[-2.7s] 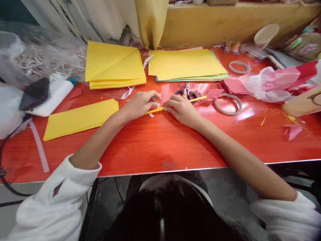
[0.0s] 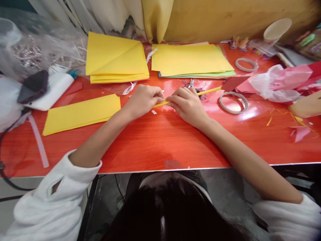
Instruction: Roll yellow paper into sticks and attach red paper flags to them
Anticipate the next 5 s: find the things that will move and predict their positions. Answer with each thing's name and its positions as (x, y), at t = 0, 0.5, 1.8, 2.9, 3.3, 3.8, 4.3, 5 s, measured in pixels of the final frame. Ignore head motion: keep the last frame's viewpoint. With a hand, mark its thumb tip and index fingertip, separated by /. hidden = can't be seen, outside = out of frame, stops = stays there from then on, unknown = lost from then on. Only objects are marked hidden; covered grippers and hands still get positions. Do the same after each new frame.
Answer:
yellow paper stick with red flag: (174, 100) (173, 100) (174, 99) (175, 101) (171, 119) (170, 112) (178, 115) (182, 116)
left hand: (162, 99)/(164, 101) (162, 101)/(164, 103) (166, 91)/(159, 103) (167, 89)/(165, 94) (166, 80)/(160, 82) (170, 85)/(168, 84) (171, 91)/(172, 98) (171, 93)/(171, 99)
right hand: (168, 103)/(166, 101) (169, 102)/(166, 102) (170, 101)/(169, 98) (172, 101)/(170, 102) (166, 109)/(163, 113) (169, 100)/(167, 104) (176, 97)/(173, 102) (178, 97)/(173, 100)

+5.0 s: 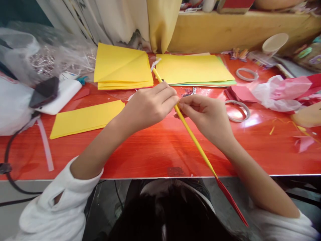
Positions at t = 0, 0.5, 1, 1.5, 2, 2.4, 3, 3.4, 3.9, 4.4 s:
yellow paper stick with red flag: (186, 125) (187, 125) (186, 121) (182, 116) (180, 118) (180, 118) (179, 119) (179, 127) (186, 123) (171, 118)
black-handled scissors: (193, 93) (193, 93) (193, 93) (193, 93) (193, 93) (193, 93) (193, 93) (193, 93) (189, 100) (195, 97)
left hand: (176, 102)/(176, 107) (175, 100)/(176, 104) (174, 96)/(176, 98) (178, 101)/(176, 104) (175, 103)/(175, 108) (175, 104)/(173, 108) (172, 103)/(172, 108) (170, 107)/(171, 110) (172, 91)/(187, 86) (174, 108)/(190, 105)
right hand: (182, 106)/(177, 109) (182, 105)/(177, 108) (183, 106)/(180, 110) (181, 106)/(177, 110) (178, 108)/(175, 113) (178, 108)/(175, 113) (189, 100)/(184, 106) (205, 98)/(206, 102) (194, 103)/(200, 102) (175, 127)/(165, 129)

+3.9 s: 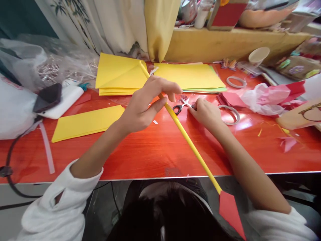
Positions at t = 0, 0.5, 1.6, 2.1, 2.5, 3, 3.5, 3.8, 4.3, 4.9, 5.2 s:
yellow paper stick with red flag: (180, 125) (166, 121) (192, 114) (187, 119) (186, 119) (185, 119) stops
left hand: (168, 98)/(180, 95) (168, 113)/(182, 110) (180, 101)/(186, 96) (178, 107)/(182, 107) (176, 111)/(182, 110) (177, 111)/(183, 110) (181, 110)/(179, 113) (181, 110)/(178, 113) (179, 110)/(178, 115) (177, 107)/(179, 111) (170, 95)/(171, 99)
right hand: (189, 108)/(195, 107) (170, 129)/(162, 131) (188, 108)/(179, 113) (183, 111)/(176, 117) (182, 115)/(172, 112) (181, 116)/(172, 114) (180, 116)/(172, 118) (180, 116)/(173, 120) (181, 116)/(174, 122) (181, 116)/(172, 118) (179, 115)/(170, 111)

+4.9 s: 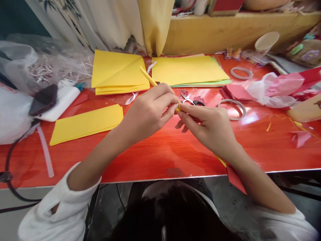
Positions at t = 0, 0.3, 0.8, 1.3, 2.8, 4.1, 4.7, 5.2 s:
yellow paper stick with red flag: (184, 117) (184, 115) (188, 115) (184, 121) (189, 116) (184, 115) (209, 60) (216, 72)
left hand: (177, 103)/(178, 108) (168, 90)/(169, 95) (135, 77)/(140, 73) (172, 107)/(169, 108) (156, 92)/(147, 107) (173, 101)/(171, 110) (162, 91)/(160, 96) (190, 117)/(184, 123)
right hand: (181, 114)/(171, 116) (179, 113)/(169, 109) (180, 106)/(172, 106) (175, 120)/(165, 113) (180, 109)/(171, 103) (178, 117)/(167, 106) (197, 97)/(190, 89) (198, 88)/(188, 90)

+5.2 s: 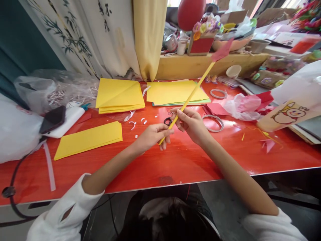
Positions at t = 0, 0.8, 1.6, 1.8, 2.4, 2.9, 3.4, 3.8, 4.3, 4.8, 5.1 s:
yellow paper stick with red flag: (189, 100) (176, 101) (175, 99) (174, 98) (163, 99) (150, 114) (149, 123) (149, 124) (177, 91) (145, 109) (150, 115)
left hand: (175, 131)/(172, 136) (174, 132)/(174, 136) (173, 135)/(167, 138) (173, 134)/(166, 137) (158, 113)/(159, 119) (153, 111)/(151, 113) (124, 94)/(126, 99) (119, 93)/(121, 98) (134, 98)/(141, 110) (159, 115)/(159, 118) (159, 115)/(161, 121)
right hand: (178, 111)/(172, 111) (165, 125)/(163, 126) (164, 123)/(160, 129) (162, 124)/(160, 130) (165, 123)/(161, 130) (160, 133)/(155, 141) (162, 138)/(160, 148) (162, 140)/(162, 149) (177, 110)/(168, 115) (159, 130)/(155, 135) (157, 132)/(154, 137)

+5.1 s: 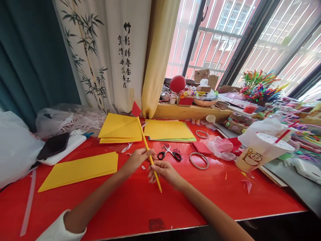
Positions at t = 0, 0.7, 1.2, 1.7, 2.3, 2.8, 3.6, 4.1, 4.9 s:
yellow paper stick with red flag: (148, 150) (149, 147) (150, 148) (149, 147) (147, 146) (148, 145) (140, 140) (145, 140) (142, 141)
left hand: (155, 151)/(157, 156) (156, 154)/(155, 160) (156, 155)/(154, 162) (157, 155)/(155, 161) (158, 155)/(153, 159) (159, 156)/(153, 160) (153, 150)/(150, 156) (156, 153)/(153, 157) (157, 155)/(154, 161)

